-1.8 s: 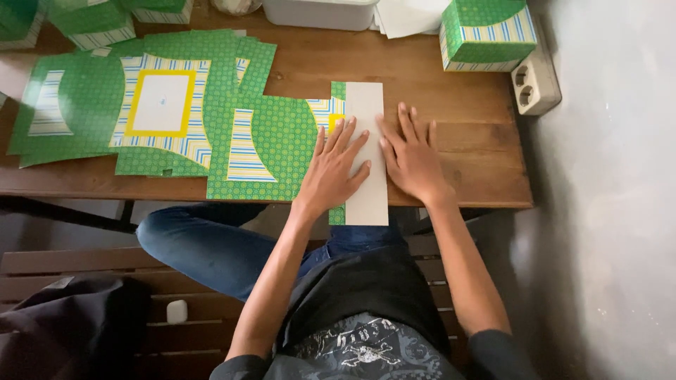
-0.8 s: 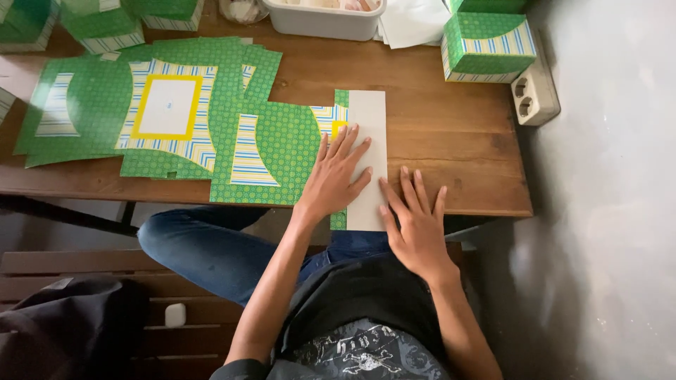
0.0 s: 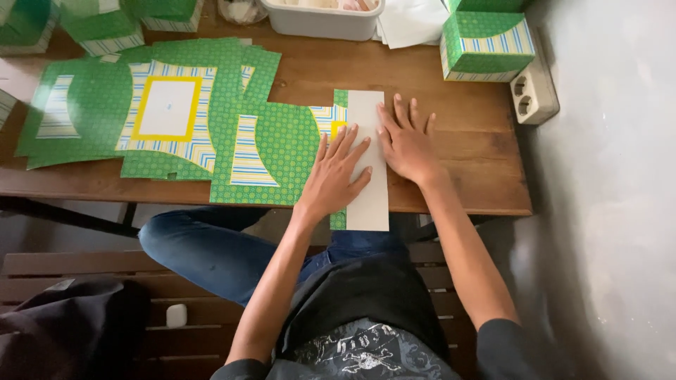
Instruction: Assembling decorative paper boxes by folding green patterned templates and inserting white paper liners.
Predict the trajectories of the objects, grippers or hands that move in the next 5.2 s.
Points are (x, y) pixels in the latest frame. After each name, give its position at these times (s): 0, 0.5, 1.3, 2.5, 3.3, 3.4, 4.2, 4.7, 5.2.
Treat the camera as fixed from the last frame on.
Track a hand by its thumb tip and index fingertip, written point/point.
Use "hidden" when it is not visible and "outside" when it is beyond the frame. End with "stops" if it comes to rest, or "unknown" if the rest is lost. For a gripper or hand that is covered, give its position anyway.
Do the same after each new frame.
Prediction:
green patterned paper box template: (309, 156) (308, 158) (308, 158) (307, 159) (311, 158) (311, 159) (331, 187) (355, 93) (328, 127)
left hand: (371, 170)/(371, 141) (370, 171)/(370, 141) (369, 171)/(369, 141) (374, 161)/(354, 117) (369, 156)/(356, 115) (364, 158)/(358, 117) (329, 240)/(352, 227) (369, 70)/(335, 13) (380, 165)/(369, 142)
right hand: (381, 129)/(379, 106) (379, 174)/(377, 151) (377, 194)/(378, 168) (376, 187)/(365, 181) (421, 177)/(405, 169) (430, 177)/(413, 170) (431, 167)/(408, 158) (377, 140)/(382, 134) (368, 195)/(358, 179)

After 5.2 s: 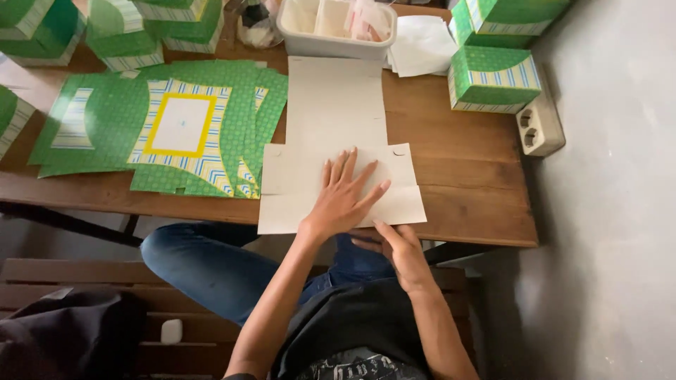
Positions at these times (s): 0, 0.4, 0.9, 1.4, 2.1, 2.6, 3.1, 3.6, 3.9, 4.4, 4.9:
green patterned paper box template: (338, 150) (343, 150) (355, 149) (355, 148) (358, 151) (357, 150) (357, 151) (358, 148) (358, 147) (356, 130) (352, 122)
left hand: (389, 189)/(377, 166) (390, 202)/(382, 163) (393, 199)/(395, 168) (370, 185)/(378, 176) (385, 203)/(380, 194) (382, 208)/(380, 199) (374, 204)/(380, 199) (340, 96)/(335, 83) (327, 72)/(315, 57) (316, 38)/(312, 24) (396, 212)/(383, 182)
right hand: (375, 218)/(366, 203) (413, 240)/(399, 241) (400, 235)/(404, 225) (375, 246)/(375, 223) (380, 248)/(380, 229) (381, 240)/(382, 213) (379, 219)/(386, 190) (381, 222)/(386, 192) (380, 222)/(385, 191) (379, 199)/(383, 170) (379, 194)/(381, 161)

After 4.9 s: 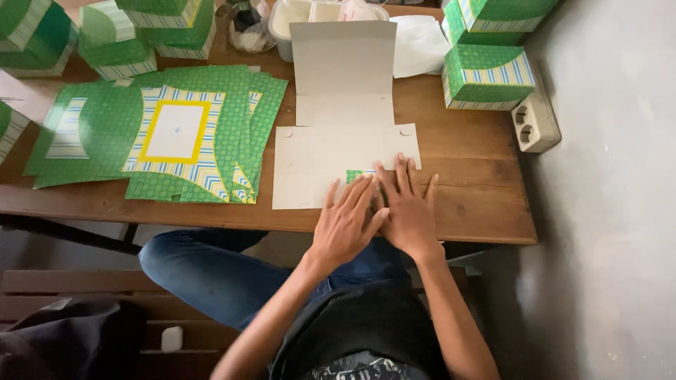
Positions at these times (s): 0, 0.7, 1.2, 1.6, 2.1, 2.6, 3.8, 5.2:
green patterned paper box template: (344, 127) (352, 131) (349, 130) (350, 130) (350, 130) (349, 130) (362, 132) (350, 132)
left hand: (390, 216)/(377, 186) (378, 208)/(377, 191) (377, 208)/(378, 190) (377, 207)/(377, 190) (373, 209)/(377, 190) (372, 209)/(376, 189) (372, 209)/(379, 193) (298, 204)/(270, 188)
right hand: (373, 198)/(375, 164) (382, 231)/(381, 206) (383, 219)/(381, 196) (380, 192)/(380, 167) (379, 228)/(379, 203) (378, 230)/(380, 205) (377, 235)/(376, 208) (379, 203)/(368, 189)

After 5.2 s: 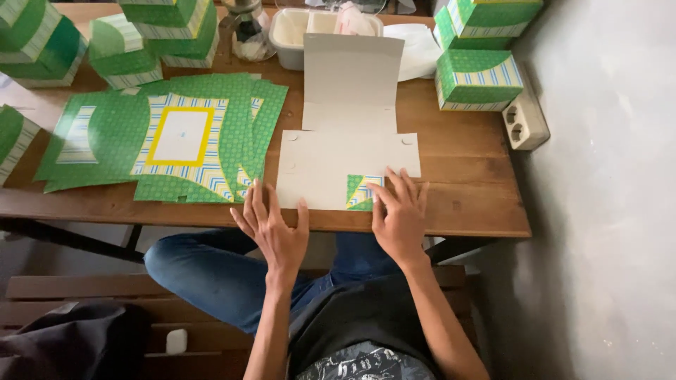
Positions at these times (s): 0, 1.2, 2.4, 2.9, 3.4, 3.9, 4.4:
green patterned paper box template: (349, 132) (347, 133) (344, 133) (338, 133) stops
left hand: (300, 201)/(273, 187) (328, 220)/(326, 207) (336, 234)/(325, 208) (329, 221)/(319, 196) (332, 202)/(319, 178) (342, 235)/(325, 210) (341, 236)/(322, 210)
right hand: (377, 199)/(367, 186) (341, 207)/(344, 184) (337, 202)/(343, 178) (329, 204)/(332, 176) stops

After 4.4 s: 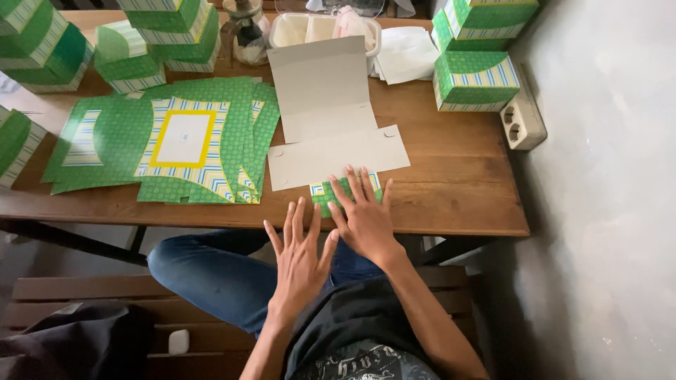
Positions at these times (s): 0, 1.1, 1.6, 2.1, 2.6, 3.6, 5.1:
left hand: (340, 235)/(322, 210) (331, 241)/(324, 214) (333, 227)/(328, 176) (316, 224)/(311, 173) (295, 188)/(270, 172) (274, 166)/(272, 181) (306, 184)/(317, 181)
right hand: (330, 206)/(330, 179) (331, 206)/(330, 177) (360, 213)/(344, 182) (384, 206)/(376, 164) (395, 191)/(409, 171) (380, 185)/(394, 179) (377, 185)/(406, 174)

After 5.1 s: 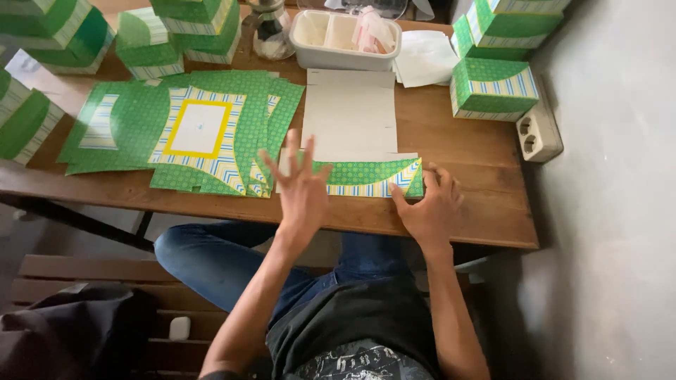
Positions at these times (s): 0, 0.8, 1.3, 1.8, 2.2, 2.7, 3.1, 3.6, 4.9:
left hand: (319, 181)/(330, 178) (372, 207)/(388, 186) (382, 223)/(370, 154) (373, 193)/(359, 171) (370, 196)/(366, 176) stops
right hand: (390, 186)/(419, 177) (404, 181)/(414, 182) (386, 191)/(381, 179) (379, 191)/(382, 180) (378, 190)/(388, 178) (379, 174)/(402, 169) (377, 156)/(398, 153) (372, 172)/(396, 157) (374, 193)/(377, 176)

